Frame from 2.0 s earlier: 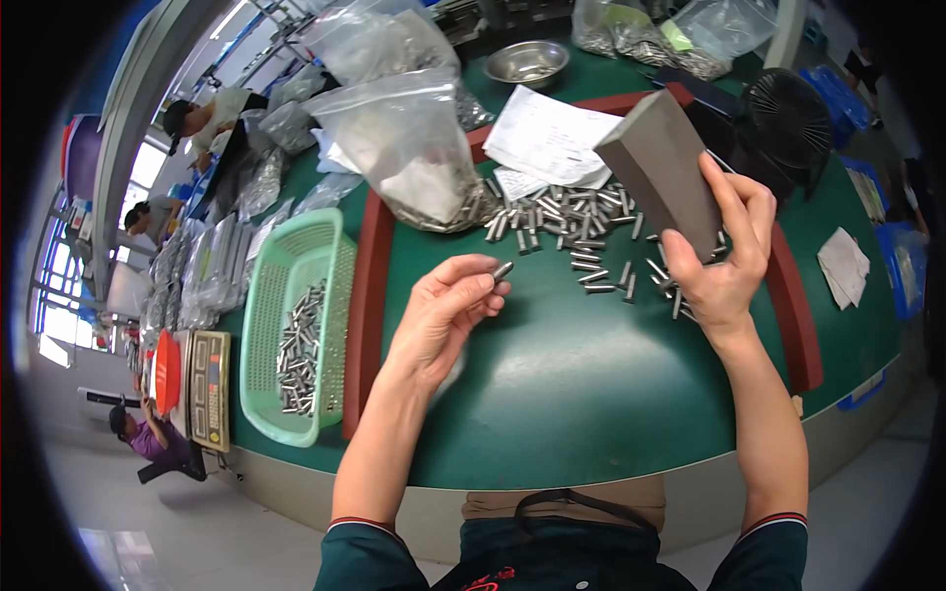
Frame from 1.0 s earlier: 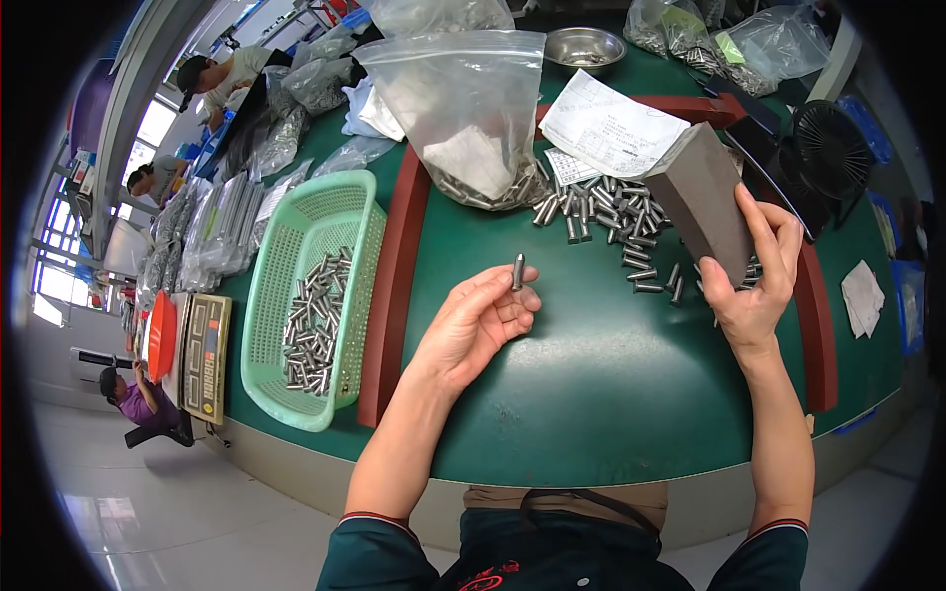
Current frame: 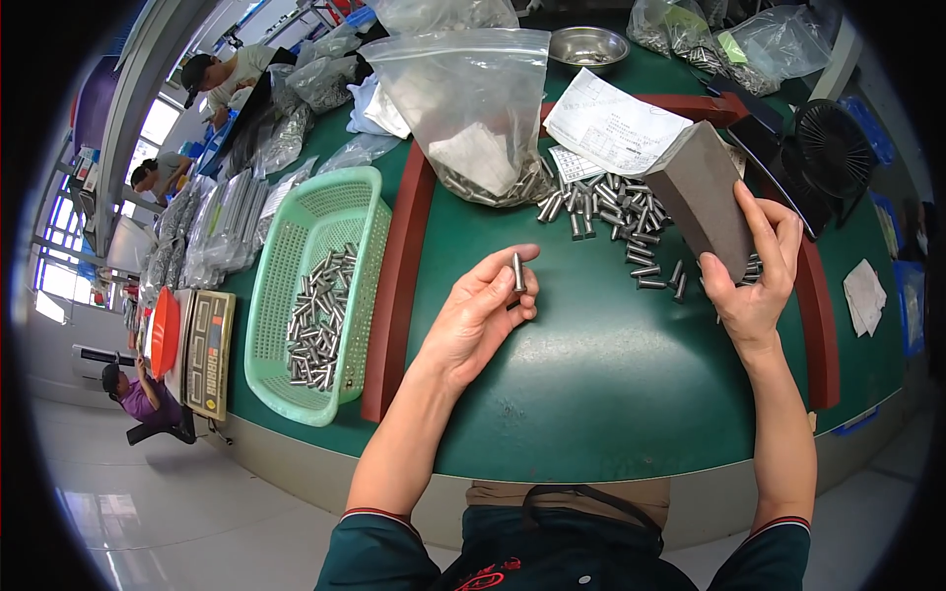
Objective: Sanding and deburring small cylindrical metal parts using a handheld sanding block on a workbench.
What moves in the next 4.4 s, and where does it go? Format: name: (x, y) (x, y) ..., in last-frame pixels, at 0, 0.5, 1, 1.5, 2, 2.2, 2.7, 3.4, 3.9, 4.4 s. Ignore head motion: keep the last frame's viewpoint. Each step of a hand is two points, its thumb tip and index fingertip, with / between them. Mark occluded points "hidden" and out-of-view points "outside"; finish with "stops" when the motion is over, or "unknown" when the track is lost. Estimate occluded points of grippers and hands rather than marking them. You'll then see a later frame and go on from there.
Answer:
dark gray sanding block: (704, 198) (703, 198) (705, 198) (698, 199) (703, 198) (704, 198) (796, 166) (768, 163) (756, 162) (759, 171)
left hand: (506, 267)/(532, 254) (487, 267)/(506, 261) (481, 260)/(494, 263) (479, 256)/(493, 271) (519, 280)/(517, 258) (518, 283)/(509, 250) (300, 316)/(290, 287) (587, 268)/(584, 256) (643, 280)/(662, 247) (611, 291)/(616, 238)
right hand: (699, 261)/(731, 188) (698, 261)/(731, 186) (699, 261)/(731, 188) (699, 263)/(727, 189) (699, 259)/(730, 186) (700, 260)/(732, 187) (775, 201)/(812, 169) (754, 196)/(782, 167) (735, 197)/(777, 165) (740, 208)/(777, 169)

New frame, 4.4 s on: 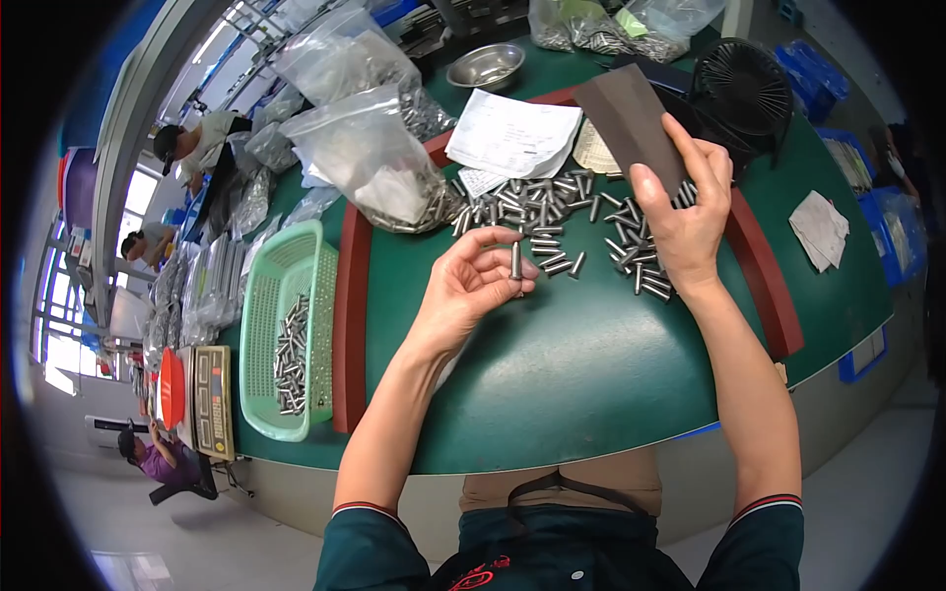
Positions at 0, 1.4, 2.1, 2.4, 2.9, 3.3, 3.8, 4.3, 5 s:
dark gray sanding block: (636, 131) (619, 144) (615, 147) (599, 159) (548, 234) (528, 271) (564, 217) (509, 301) (553, 224)
small cylindrical metal pin: (516, 262) (467, 286) (472, 286) (472, 286) (466, 279) (469, 291) (473, 287) (466, 287) (456, 287)
left hand: (516, 285)/(514, 236) (448, 283)/(479, 262) (461, 284)/(485, 272) (469, 286)/(477, 280) (454, 281)/(459, 276) (457, 289)/(464, 286) (456, 285)/(462, 283) (442, 277)/(452, 289) (445, 275)/(465, 280)
right hand: (624, 174)/(658, 122) (616, 189)/(642, 131) (613, 192)/(637, 134) (602, 207)/(621, 143) (578, 286)/(556, 204) (564, 319)/(530, 243) (580, 265)/(570, 193) (553, 325)/(518, 250) (573, 271)/(563, 198)

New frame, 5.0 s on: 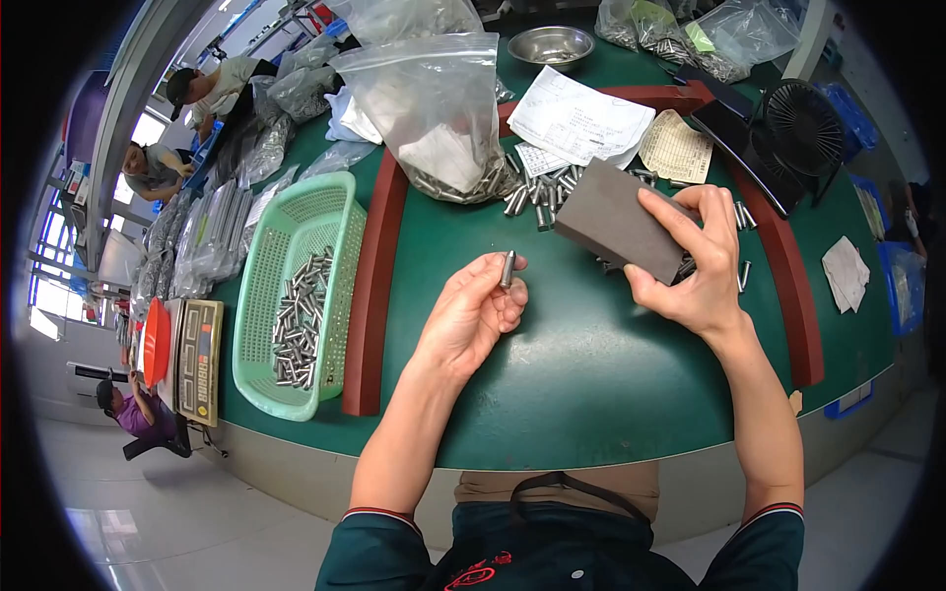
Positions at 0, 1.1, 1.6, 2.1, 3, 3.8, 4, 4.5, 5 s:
dark gray sanding block: (625, 222) (644, 202) (642, 202) (643, 202) (616, 198) (738, 139) (743, 133) (730, 137) (737, 132)
left hand: (497, 255)/(516, 263) (483, 247)/(506, 263) (503, 261)/(497, 260) (513, 278)/(509, 266) (497, 272)/(519, 266) (278, 310)/(273, 301) (299, 293)/(286, 281) (597, 229)/(587, 222) (637, 243)/(640, 233)
right hand: (635, 272)/(642, 197) (658, 249)/(667, 175) (657, 249)/(664, 177) (657, 249)/(664, 177) (606, 273)/(622, 194) (723, 170)/(761, 136) (729, 167)/(764, 134) (714, 168)/(752, 136) (719, 164)/(758, 134)

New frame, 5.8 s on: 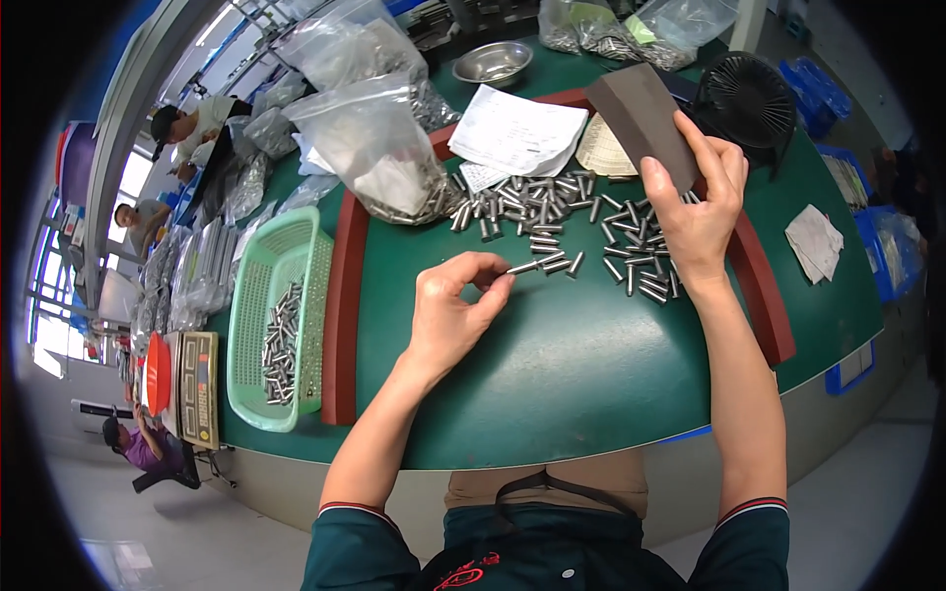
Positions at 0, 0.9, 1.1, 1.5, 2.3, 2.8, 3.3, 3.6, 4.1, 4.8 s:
dark gray sanding block: (645, 129) (609, 161) (607, 163) (603, 167) (599, 168) (589, 178) (494, 241) (473, 271) (482, 244) (466, 279)
small cylindrical metal pin: (522, 269) (465, 279) (457, 271) (448, 270) (445, 270) (445, 276) (475, 291) hidden hidden hidden
left hand: (505, 282)/(500, 269) (450, 282)/(448, 270) (436, 279)/(447, 268) (424, 278)/(442, 271) (428, 277)/(439, 267) (435, 279)/(439, 274) (460, 286)/(474, 269) (449, 294)/(471, 274) (458, 292)/(472, 275) (447, 290)/(454, 274)
right hand: (637, 167)/(669, 121) (617, 204)/(629, 142) (610, 210)/(626, 147) (608, 214)/(623, 149) (607, 214)/(620, 150) (599, 226)/(607, 160) (511, 306)/(506, 225) (498, 319)/(486, 244) (492, 310)/(490, 233) (495, 311)/(488, 230)

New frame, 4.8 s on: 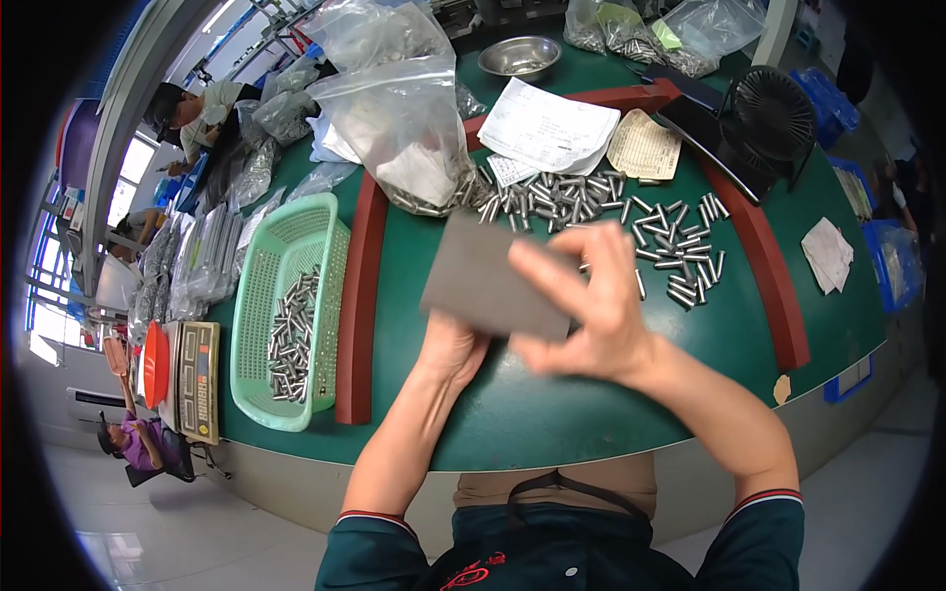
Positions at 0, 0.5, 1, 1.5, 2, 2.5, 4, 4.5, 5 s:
dark gray sanding block: (500, 278) (494, 310) (545, 241) (566, 213) (532, 234) (531, 222) (511, 238) (570, 189) (600, 177)
small cylindrical metal pin: hidden hidden (477, 272) (469, 269) (498, 280) (502, 293) (505, 295) (499, 282) (486, 319)
left hand: (474, 288)/(481, 271) (470, 280)/(479, 258) (463, 276)/(468, 255) (451, 277)/(460, 264) (479, 280)/(492, 260) (480, 291)/(498, 288) (481, 296)/(493, 284) (479, 284)/(493, 272) (474, 326)/(477, 287)
right hand: (526, 312)/(526, 228) (530, 336)/(522, 254) (553, 303)/(556, 221) (571, 265)/(586, 195) (548, 300)/(546, 220) (546, 288)/(549, 210) (530, 291)/(534, 214) (571, 245)/(598, 172) (600, 225)/(626, 160)

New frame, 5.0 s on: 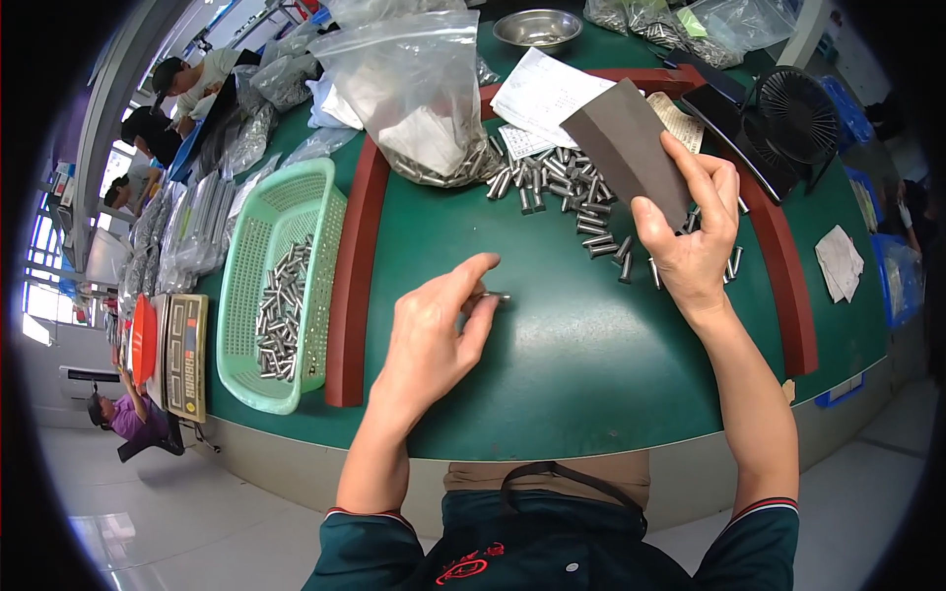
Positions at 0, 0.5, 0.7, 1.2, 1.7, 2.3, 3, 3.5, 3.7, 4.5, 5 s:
dark gray sanding block: (630, 155) (648, 149) (655, 145) (666, 143) (690, 140) (741, 105) (723, 110) (714, 108) (703, 119) (595, 201) (593, 205)
small cylindrical metal pin: (495, 297) (467, 315) (467, 315) (467, 315) hidden hidden hidden hidden hidden hidden hidden
small cylindrical metal pin: (625, 267) (625, 267) (625, 267) (625, 267) (625, 267) (625, 267) (625, 267) (618, 265) (586, 274) (466, 273) (466, 267)
left hand: (481, 304)/(487, 261) (453, 334)/(457, 288) (432, 334)/(434, 291) (439, 330)/(439, 292) (383, 313)/(383, 300) (395, 285)/(389, 276) (608, 282)/(588, 270) (608, 274)/(590, 264) (569, 283)/(560, 268) (457, 280)/(456, 256) (455, 275)/(454, 251)
right hand: (625, 206)/(658, 140) (654, 196)/(671, 132) (658, 190)/(674, 131) (670, 185)/(685, 132) (686, 179)/(712, 127) (739, 147)/(755, 118) (721, 147)/(743, 113) (704, 148)/(731, 115) (697, 155)/(726, 118) (610, 260)/(620, 176) (607, 261)/(616, 179)

